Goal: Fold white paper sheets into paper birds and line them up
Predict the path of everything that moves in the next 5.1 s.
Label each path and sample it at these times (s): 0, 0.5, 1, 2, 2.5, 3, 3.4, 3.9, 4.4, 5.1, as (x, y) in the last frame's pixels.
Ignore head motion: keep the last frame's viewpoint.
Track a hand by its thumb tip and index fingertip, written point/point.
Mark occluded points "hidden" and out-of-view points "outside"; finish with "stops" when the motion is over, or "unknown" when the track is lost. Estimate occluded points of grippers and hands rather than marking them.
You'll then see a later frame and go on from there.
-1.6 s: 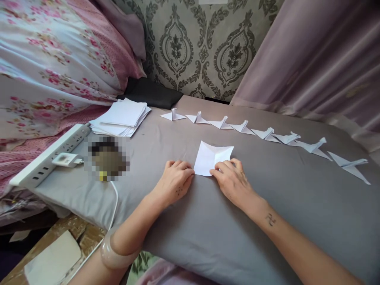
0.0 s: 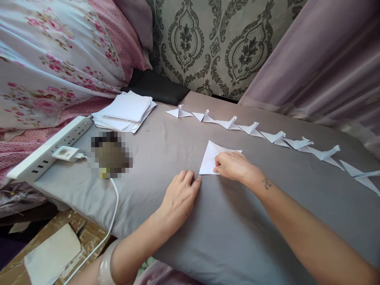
left hand: (190, 188)/(201, 179) (212, 188)/(207, 171) (203, 180)/(201, 176) (199, 174)/(199, 173) (209, 188)/(202, 189) (221, 189)/(215, 175) (220, 187)/(217, 174) (220, 190)/(218, 175) (215, 193)/(213, 180) (198, 173)/(200, 174)
right hand: (216, 169)/(219, 170) (216, 169)/(219, 171) (218, 169)/(219, 171) (217, 171)/(219, 172) (219, 174)/(220, 173) (247, 150)/(240, 148) (232, 175)/(224, 170) (230, 180)/(220, 171) (230, 184)/(219, 178) (230, 186)/(218, 180)

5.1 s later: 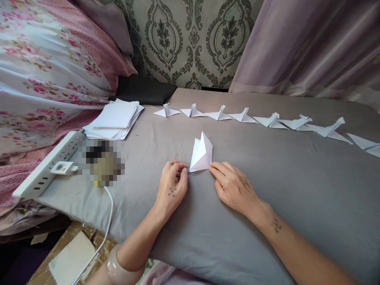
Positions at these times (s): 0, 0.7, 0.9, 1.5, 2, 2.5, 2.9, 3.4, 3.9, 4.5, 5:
partly folded white paper sheet: (201, 154) (201, 155) (201, 154) (199, 155) (198, 155) (201, 156) (212, 156) (225, 158) (223, 153) stops
left hand: (185, 168)/(188, 170) (190, 171)/(190, 174) (190, 171)/(190, 174) (188, 171)/(190, 174) (181, 160)/(181, 166) (184, 160)/(192, 158) (202, 171)/(209, 168) (229, 179)/(239, 181) (200, 167)/(218, 165) (220, 178)/(222, 176) (229, 178)/(227, 180)
right hand: (221, 178)/(208, 173) (216, 180)/(207, 175) (211, 181)/(204, 172) (199, 187)/(197, 171) (189, 190)/(191, 172) (210, 184)/(208, 173) (231, 182)/(233, 162) (256, 172)/(259, 158) (239, 187)/(222, 174) (244, 174)/(241, 158) (250, 182)/(239, 177)

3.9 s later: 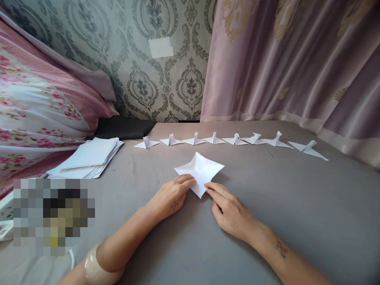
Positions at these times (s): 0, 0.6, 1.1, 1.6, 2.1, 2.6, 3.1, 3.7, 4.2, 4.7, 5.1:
left hand: (181, 190)/(198, 185) (202, 198)/(204, 196) (210, 195)/(209, 199) (211, 188)/(208, 195) (207, 191)/(208, 195) (207, 189)/(207, 196) (209, 189)/(208, 195) (208, 189)/(207, 195) (205, 190)/(208, 196) (199, 181)/(196, 182) (201, 176)/(197, 179)
right hand: (220, 202)/(202, 192) (220, 187)/(214, 173) (228, 195)/(219, 193) (222, 191)/(221, 196) (231, 195)/(221, 193) (231, 206)/(219, 199) (231, 207)/(219, 199) (234, 207)/(223, 204) (228, 201)/(214, 187) (222, 203)/(209, 191) (212, 202)/(206, 189)

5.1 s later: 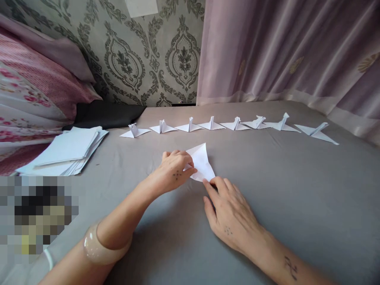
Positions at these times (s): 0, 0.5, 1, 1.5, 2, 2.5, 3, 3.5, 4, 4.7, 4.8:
partly folded white paper sheet: (197, 162) (198, 163) (196, 163) (194, 168) (186, 167) (184, 165) stops
left hand: (195, 169)/(191, 171) (196, 168)/(193, 170) (195, 167)/(193, 169) (176, 185)/(177, 188) (164, 201)/(167, 203) (160, 190)/(167, 192) (165, 187)/(165, 193) (164, 187)/(163, 189) (170, 200)/(174, 191) (177, 208)/(175, 187) (177, 208)/(174, 188)
right hand: (208, 198)/(202, 182) (201, 195)/(197, 181) (200, 193)/(198, 178) (206, 192)/(196, 186) (184, 187)/(190, 194) (182, 178)/(188, 187) (179, 180)/(186, 183) stops

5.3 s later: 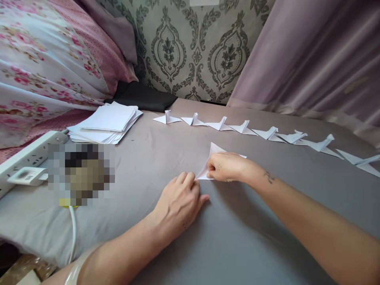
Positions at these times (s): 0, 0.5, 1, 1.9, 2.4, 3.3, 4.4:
left hand: (209, 198)/(198, 193) (222, 203)/(212, 195) (225, 203)/(216, 189) (226, 200)/(219, 179) (224, 201)/(217, 181) (220, 203)/(218, 183) (213, 189)/(214, 182)
right hand: (215, 176)/(216, 180) (227, 158)/(224, 168) (231, 168)/(224, 171) (237, 183)/(228, 178) (231, 186)/(220, 177) (233, 188)/(223, 181) (236, 194)/(221, 183)

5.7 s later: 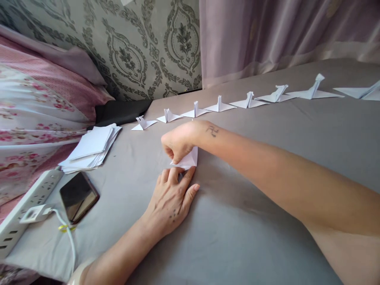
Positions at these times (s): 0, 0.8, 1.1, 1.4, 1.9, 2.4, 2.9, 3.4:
partly folded white paper sheet: (187, 157) (185, 150) (186, 149) (186, 150) (186, 150) (183, 152) stops
left hand: (196, 186)/(196, 168) (198, 186)/(195, 166) (198, 186)/(195, 166) (198, 186)/(195, 165) (198, 187)/(197, 167) (167, 173)/(170, 176) (172, 170)/(173, 175) (172, 174)/(173, 179)

